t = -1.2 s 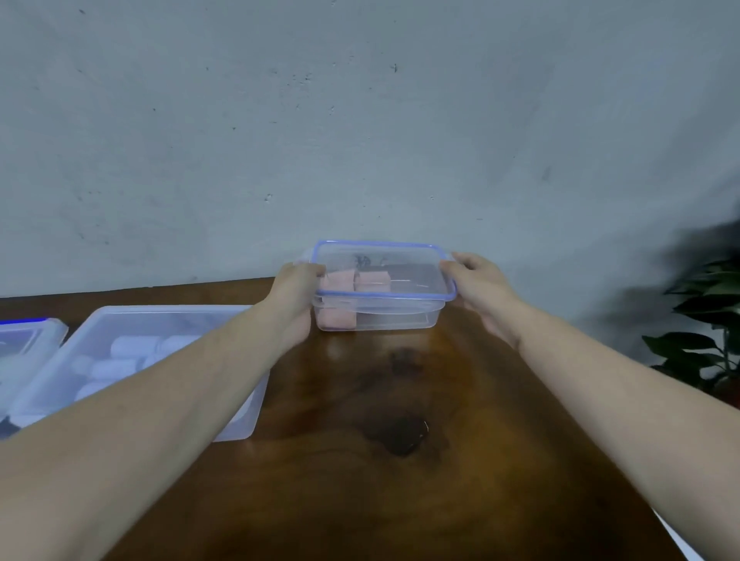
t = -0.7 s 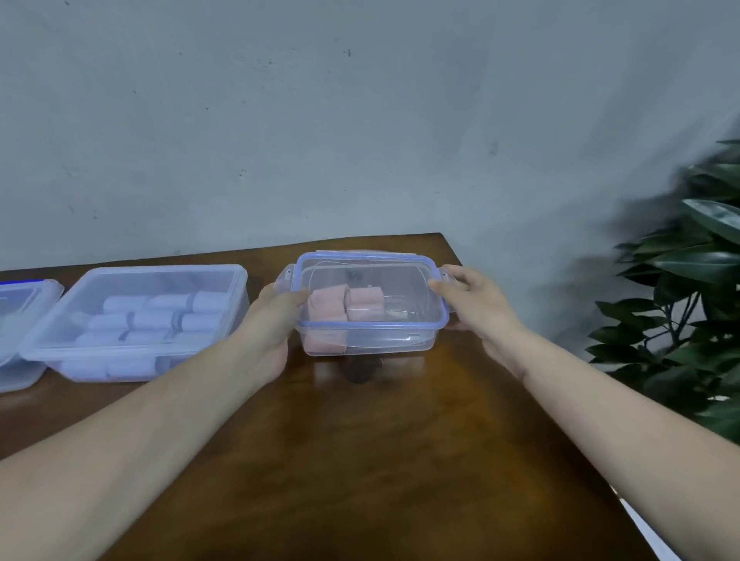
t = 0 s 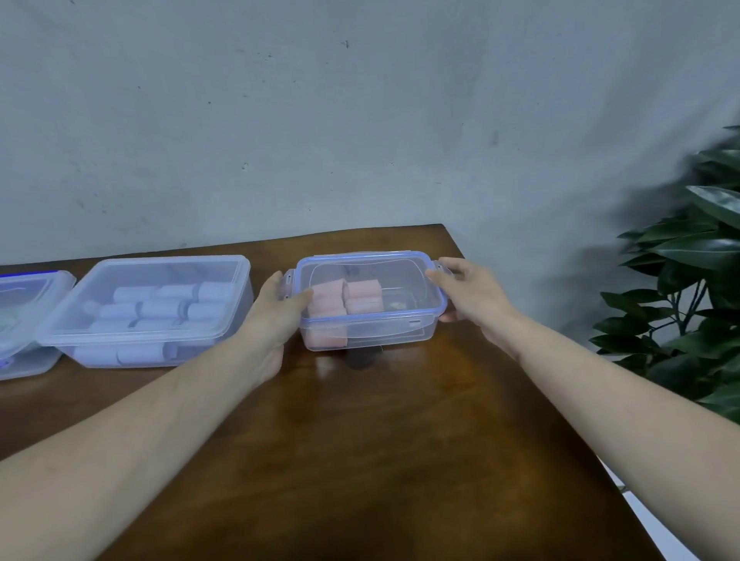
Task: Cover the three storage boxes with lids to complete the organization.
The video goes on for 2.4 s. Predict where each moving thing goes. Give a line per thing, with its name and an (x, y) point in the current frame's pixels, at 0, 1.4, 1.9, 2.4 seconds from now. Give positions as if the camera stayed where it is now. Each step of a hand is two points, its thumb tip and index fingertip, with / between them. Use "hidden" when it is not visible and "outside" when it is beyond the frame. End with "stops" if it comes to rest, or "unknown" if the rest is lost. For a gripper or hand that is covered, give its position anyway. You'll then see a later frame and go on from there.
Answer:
left hand: (308, 287)/(277, 270) (391, 325)/(406, 290) (393, 312)/(405, 284) (394, 310)/(402, 287)
right hand: (430, 269)/(436, 259) (405, 268)/(370, 249) (386, 267)/(354, 259) (389, 259)/(354, 254)

